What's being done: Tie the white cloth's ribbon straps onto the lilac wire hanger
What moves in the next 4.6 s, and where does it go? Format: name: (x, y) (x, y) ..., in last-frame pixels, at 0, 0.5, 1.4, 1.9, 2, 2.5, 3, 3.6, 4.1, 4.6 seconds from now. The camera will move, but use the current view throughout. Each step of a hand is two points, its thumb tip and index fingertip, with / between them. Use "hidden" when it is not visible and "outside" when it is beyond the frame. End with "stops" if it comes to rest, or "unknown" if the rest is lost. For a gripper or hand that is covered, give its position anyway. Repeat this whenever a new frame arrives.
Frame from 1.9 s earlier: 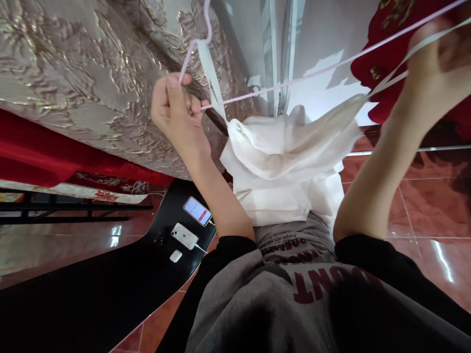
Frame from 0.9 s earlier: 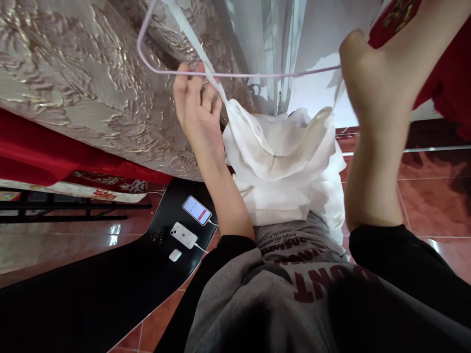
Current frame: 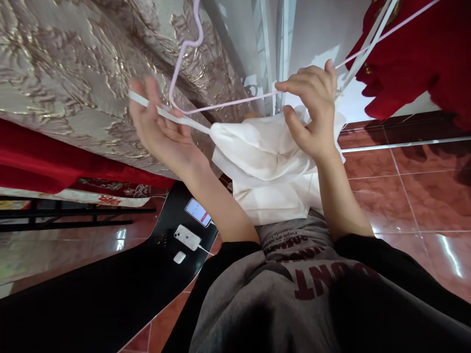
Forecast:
lilac wire hanger: (294, 39) (274, 43) (275, 43) (275, 45) (273, 43) (283, 42) (288, 40) (289, 39) (284, 40) (281, 42)
white cloth garment with ribbon straps: (276, 162) (280, 161) (282, 163) (285, 162) (276, 165) (267, 168) (272, 168) (286, 165) stops
left hand: (136, 99)/(134, 74) (198, 90)/(221, 97) (195, 86)/(212, 96) (208, 88)/(223, 96) (209, 90)/(220, 97) (138, 112)/(122, 88) (149, 56)/(127, 58) (181, 91)/(198, 94) (184, 91)/(191, 89) (193, 89)/(200, 91)
right hand: (284, 111)/(271, 94) (299, 97)/(298, 72) (368, 12)/outside unknown

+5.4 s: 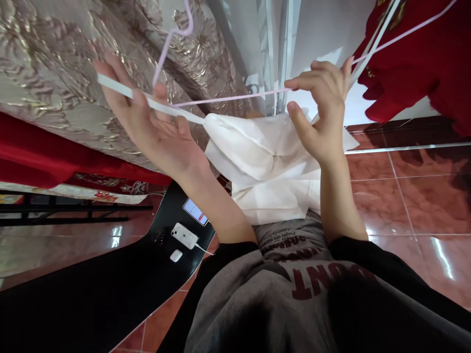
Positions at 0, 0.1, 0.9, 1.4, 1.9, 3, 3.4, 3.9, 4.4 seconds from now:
lilac wire hanger: (291, 41) (292, 41) (274, 40) (287, 31) (293, 28) (296, 29) (284, 35) (281, 36) (283, 31)
white cloth garment with ribbon straps: (274, 165) (272, 165) (282, 166) (288, 164) (289, 166) (275, 170) (279, 165) (288, 164) (279, 168)
left hand: (122, 93)/(111, 67) (156, 97)/(143, 76) (189, 88)/(203, 97) (198, 84)/(211, 97) (207, 81)/(220, 96) outside (177, 89)/(202, 90) (174, 84)/(190, 97) (204, 92)/(215, 98)
right hand: (289, 106)/(283, 92) (287, 106)/(282, 91) (337, 96)/(375, 19) unknown

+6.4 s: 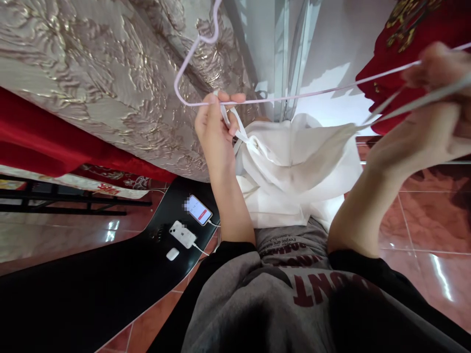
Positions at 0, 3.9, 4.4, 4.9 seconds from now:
lilac wire hanger: (309, 47) (293, 53) (300, 52) (302, 50)
white cloth garment with ribbon straps: (296, 175) (286, 169) (292, 170) (296, 170)
left hand: (206, 94)/(223, 104) (212, 88)/(227, 94) (212, 79)/(227, 95) (227, 88)/(235, 92)
right hand: (407, 65)/(397, 49) (344, 85)/(377, 23) unknown

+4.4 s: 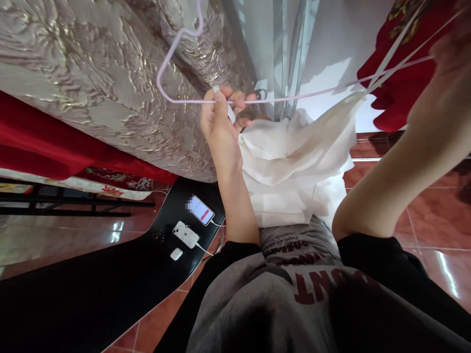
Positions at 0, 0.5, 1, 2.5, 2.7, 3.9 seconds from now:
lilac wire hanger: (302, 47) (304, 45) (308, 46) (305, 10) outside (306, 6)
white cloth garment with ribbon straps: (294, 169) (299, 168) (282, 171) hidden (291, 164) (287, 168)
left hand: (213, 77)/(229, 93) (228, 86)/(236, 90) (175, 112)/(162, 89) (149, 90)/(147, 76) (202, 75)/(210, 83) (206, 96)/(209, 80)

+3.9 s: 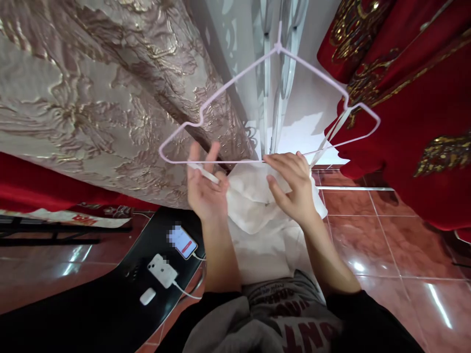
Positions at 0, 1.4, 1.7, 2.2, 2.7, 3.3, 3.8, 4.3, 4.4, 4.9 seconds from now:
lilac wire hanger: (274, 113) (282, 110) (286, 112) (281, 114) (277, 113) (279, 109) (269, 110) (273, 112) (283, 112) (282, 111)
left hand: (196, 163)/(201, 146) (238, 165)/(243, 158) (199, 181)/(204, 168) (196, 146)/(194, 136) (185, 119)/(189, 120) (203, 158)/(214, 163) (187, 148)/(199, 156) (196, 148)/(206, 157) (203, 151)/(213, 158) (214, 170)/(225, 182)
right hand: (270, 178)/(261, 162) (288, 159)/(273, 146) (293, 165)/(276, 162) (284, 166)/(275, 160) (276, 173)/(265, 166) (327, 166)/(356, 144) (346, 117)/(347, 104) (333, 126)/(346, 103) (353, 133)/(376, 97) (280, 167)/(270, 159)

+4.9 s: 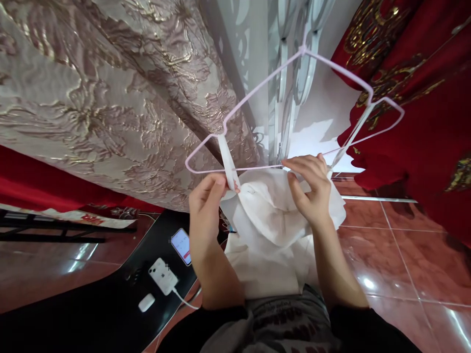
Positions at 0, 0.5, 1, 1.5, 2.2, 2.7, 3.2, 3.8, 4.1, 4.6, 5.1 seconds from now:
lilac wire hanger: (298, 118) (292, 118) (283, 118) (286, 119) (286, 120) (290, 122) (288, 121) (293, 116) (294, 119) (299, 114) (287, 114)
white cloth garment with ribbon straps: (272, 233) (269, 231) (284, 231) (282, 233) (281, 235) (266, 235) (268, 236) (282, 231) (290, 235) (285, 234) (275, 235)
left hand: (225, 177)/(235, 189) (165, 164)/(157, 149) (231, 157)/(229, 162) (232, 159)/(231, 164) (242, 168)/(241, 168) (168, 161)/(159, 156) (200, 137)/(206, 134) (194, 159)/(207, 167) (194, 156)/(206, 167) (201, 158)/(212, 166) (230, 172)/(239, 169)
right hand: (293, 175)/(282, 167) (285, 180)/(275, 169) (334, 165)/(357, 135) (362, 137)/(378, 100) (298, 173)/(283, 163) (309, 173)/(289, 163) (292, 180)/(283, 163) (374, 163)/(425, 141) (364, 143)/(385, 125) (381, 140)/(398, 104) (280, 172)/(275, 160)

